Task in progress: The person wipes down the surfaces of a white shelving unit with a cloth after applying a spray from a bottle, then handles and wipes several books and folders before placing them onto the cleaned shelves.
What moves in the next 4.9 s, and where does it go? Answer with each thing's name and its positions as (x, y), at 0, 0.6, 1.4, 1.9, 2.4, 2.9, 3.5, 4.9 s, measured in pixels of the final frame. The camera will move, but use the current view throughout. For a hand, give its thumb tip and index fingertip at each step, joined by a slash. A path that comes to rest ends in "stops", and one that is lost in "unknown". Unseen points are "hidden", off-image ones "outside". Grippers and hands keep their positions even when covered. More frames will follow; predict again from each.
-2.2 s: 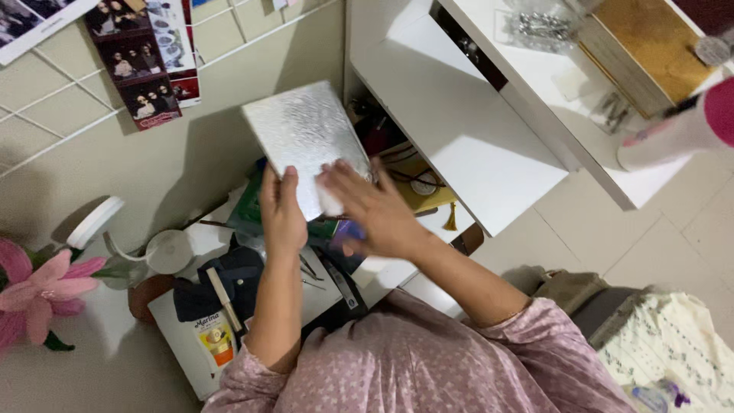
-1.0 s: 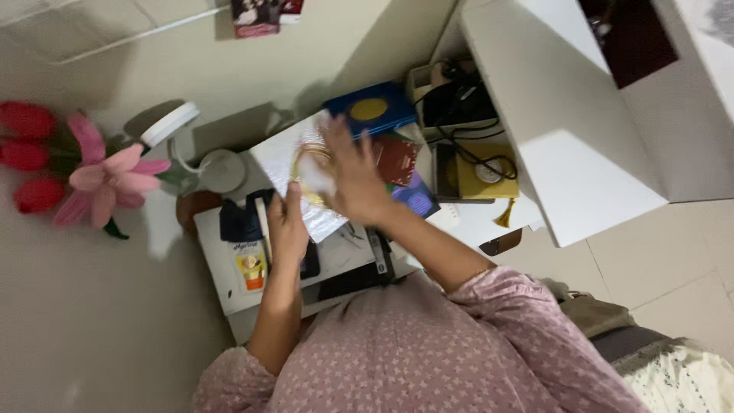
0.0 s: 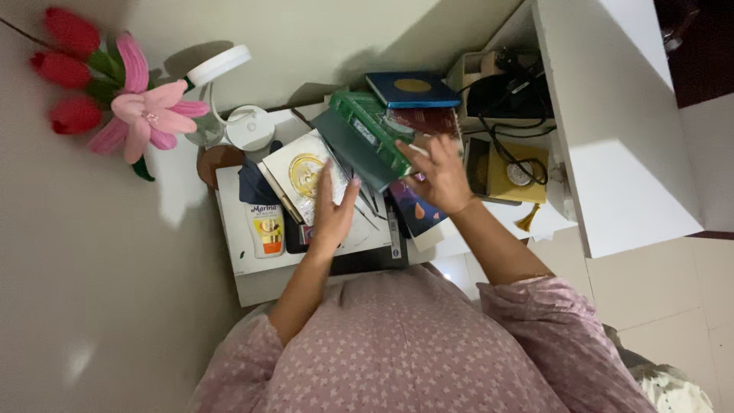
small white wiping cloth: (417, 151) (403, 94) (365, 108) (340, 117) (302, 175) hidden hidden hidden
thick green ornate book: (373, 132) (347, 152) (363, 136) (323, 157) (306, 141) (337, 160) (458, 85) outside
left hand: (360, 182)/(322, 154) (339, 177)/(340, 158) (310, 139)/(336, 115) (275, 157)/(290, 130) (257, 142)/(266, 113) (344, 137)/(367, 118) (426, 110)/(441, 78) outside
right hand: (407, 179)/(398, 141) (349, 161)/(375, 81) (377, 173)/(353, 134) (348, 123)/(323, 103) (310, 173)/(288, 122) (328, 166)/(335, 84) (434, 146)/(453, 85) outside

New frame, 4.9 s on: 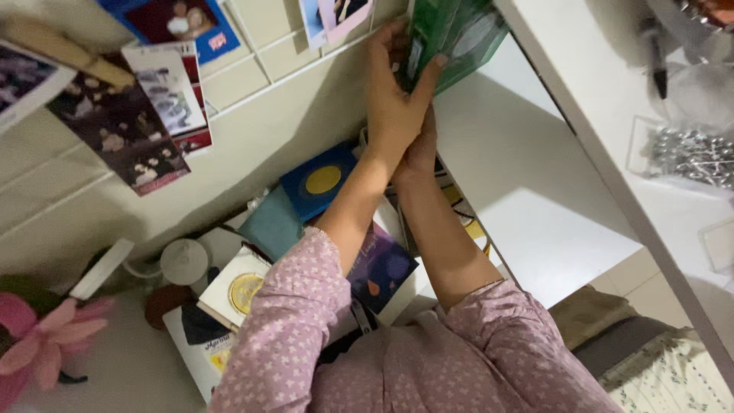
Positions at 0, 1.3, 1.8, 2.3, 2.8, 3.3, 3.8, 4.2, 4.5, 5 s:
small white wiping cloth: hidden (379, 233) (369, 249) (410, 279) (379, 269) (473, 269) hidden hidden hidden (476, 217)
thick green ornate book: (456, 37) (448, 73) stops
large cream paper pad: (401, 301) (393, 312) (382, 302) (363, 298) (311, 306) (435, 154) (508, 80) (517, 79) (513, 91) (507, 112)
teal notebook: (275, 224) (275, 224) (279, 246) (267, 239) stops
purple and red paperback: (376, 266) (365, 293) (310, 325) (302, 325) stops
left hand: (436, 60)/(403, 26) (341, 301)/(334, 289) (264, 326)/(259, 322) (235, 321)/(225, 315) (293, 326)/(289, 305) (405, 179)/(398, 185) (506, 104)/(501, 98) (527, 82)/(518, 73) (507, 103)/(500, 93) (484, 130)/(481, 114)
right hand: (430, 98)/(404, 81) (375, 239)/(383, 217) (361, 257)/(372, 237) (392, 265)/(392, 256) (361, 264)/(360, 236) (450, 267)/(496, 224) (444, 211)/(489, 145) (422, 163)/(486, 97) (432, 179)/(491, 118) (460, 210)/(491, 168)

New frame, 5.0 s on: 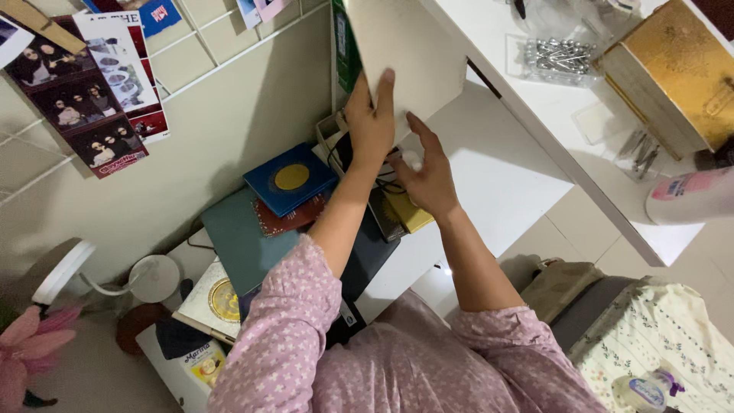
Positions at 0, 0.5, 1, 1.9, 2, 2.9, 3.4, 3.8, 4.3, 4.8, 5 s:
small white wiping cloth: (409, 161) hidden hidden (375, 289) (371, 293) (361, 266) (311, 267) (263, 269) (192, 272) (177, 371) outside
large cream paper pad: (411, 57) (461, 132) (442, 135) (438, 143) stops
black folder: (365, 255) (365, 255) (365, 255) (350, 246) (351, 250) (225, 249) (201, 271) (215, 267) (125, 270) (195, 248) (200, 301)
left hand: (392, 74)/(391, 65) (428, 152)/(419, 132) (438, 159)/(400, 129) (331, 249)/(317, 229) (318, 253)/(318, 239) (195, 318)/(195, 287) (168, 343)/(189, 320) (164, 337)/(187, 316) (98, 375)/(122, 336) (96, 356)/(129, 305) (189, 318)/(217, 277)
right hand: (394, 157)/(412, 113) (441, 220)/(458, 168) (444, 221)/(436, 178) (363, 269)/(365, 278) (355, 279)/(357, 291) (335, 293)/(334, 289) (165, 319)/(96, 267) (100, 340)/(42, 279) (175, 305)/(153, 245) (281, 245)/(278, 235) outside/(154, 345)

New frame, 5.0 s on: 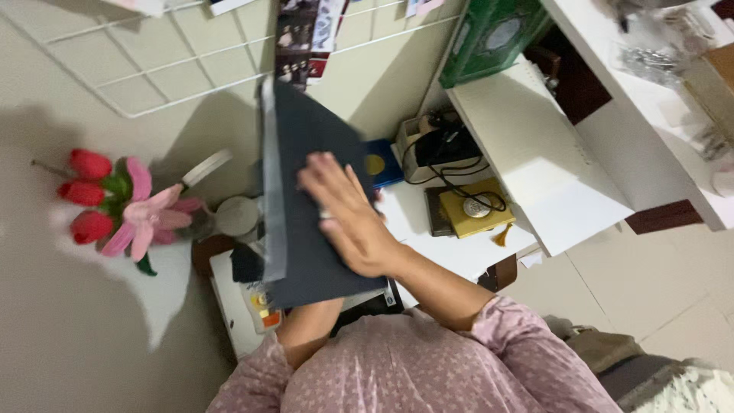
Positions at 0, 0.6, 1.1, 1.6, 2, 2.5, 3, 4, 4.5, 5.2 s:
small white wiping cloth: (326, 215) (456, 160) (522, 132) (537, 126) (607, 146) (601, 145) (572, 149) (407, 164) (304, 173) (404, 156)
black folder: (315, 195) (432, 125) (507, 69) (508, 61) (532, 107) (534, 110) (523, 108) (533, 115) stops
teal notebook: (329, 198) (329, 198) (329, 198) (329, 198) (329, 198) (329, 198) (329, 198) (327, 206) (267, 168) (369, 223)
left hand: (314, 195)/(327, 188) (399, 142)/(377, 129) (500, 63)/(476, 53) (508, 51)/(475, 43) (537, 96)/(498, 101) (540, 135)/(502, 98) (537, 136)/(505, 99) (314, 196)/(307, 196) (248, 202)/(256, 191) (358, 249)/(355, 219)
right hand: (343, 211)/(335, 158) (483, 195)/(474, 194) (519, 139)/(533, 125) (523, 124)/(525, 125) (600, 138)/(608, 125) (560, 157)/(586, 133) (536, 164)/(555, 139) (370, 227)/(365, 216) (291, 216)/(264, 191) (386, 186)/(397, 128)

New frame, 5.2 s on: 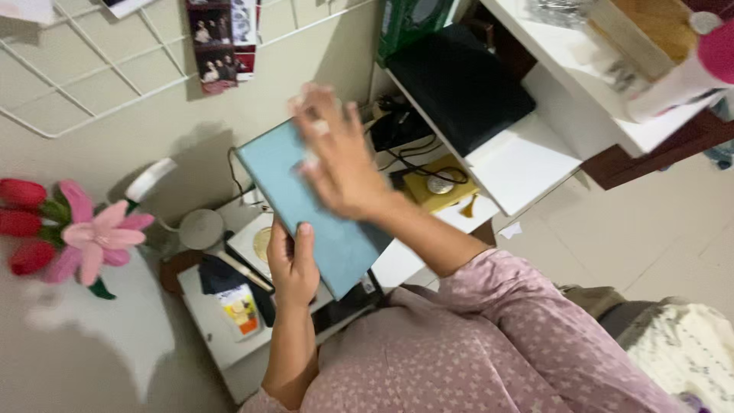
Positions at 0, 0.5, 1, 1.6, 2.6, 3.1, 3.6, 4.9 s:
small white wiping cloth: (318, 127) (402, 220) (457, 311) (455, 183) hidden hidden hidden (430, 63)
teal notebook: (315, 206) (429, 237) (411, 232) (391, 200) (357, 123) outside outside outside
left hand: (303, 228)/(296, 201) (400, 259)/(395, 230) (389, 252)/(388, 231) (368, 228)/(366, 208) (314, 82)/(303, 62) (395, 69)/(391, 62) (375, 54)/(376, 55) outside
right hand: (309, 159)/(304, 102) (406, 248)/(392, 201) (448, 325)/(431, 280) (451, 176)/(459, 140) (384, 179)/(378, 166) (379, 76)/(402, 34) (376, 58)/(386, 14) (421, 76)/(444, 26)

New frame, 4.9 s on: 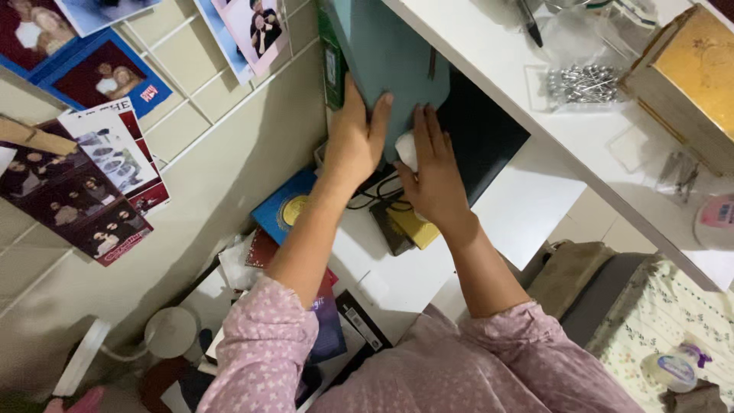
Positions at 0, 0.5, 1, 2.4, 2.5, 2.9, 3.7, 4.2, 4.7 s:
small white wiping cloth: (407, 150) hidden hidden (510, 254) (519, 259) (540, 267) (395, 234) (374, 229) (353, 224)
large cream paper pad: hidden hidden hidden (506, 226) (528, 213) hidden hidden hidden hidden
black folder: (479, 135) (479, 135) (479, 135) (479, 135) (513, 207) (491, 178) stops
teal notebook: (392, 63) (437, 121) (432, 114) (434, 139) (455, 149) (462, 158) (374, 126) (331, 126) (333, 117)
left hand: (389, 92)/(360, 57) (423, 157)/(422, 142) (419, 159)/(377, 115) (383, 126)/(346, 115) (394, 139)/(371, 130) (402, 151)/(384, 135) (322, 119)/(293, 96) (304, 131)/(279, 117) (329, 153)/(317, 143)
right hand: (397, 162)/(420, 103) (450, 200)/(454, 153) (440, 191)/(436, 154) (518, 246)/(536, 210) (528, 253)/(542, 215) (533, 264)/(570, 227) (386, 229)/(385, 189) (344, 256)/(336, 215) (351, 219)/(348, 181)

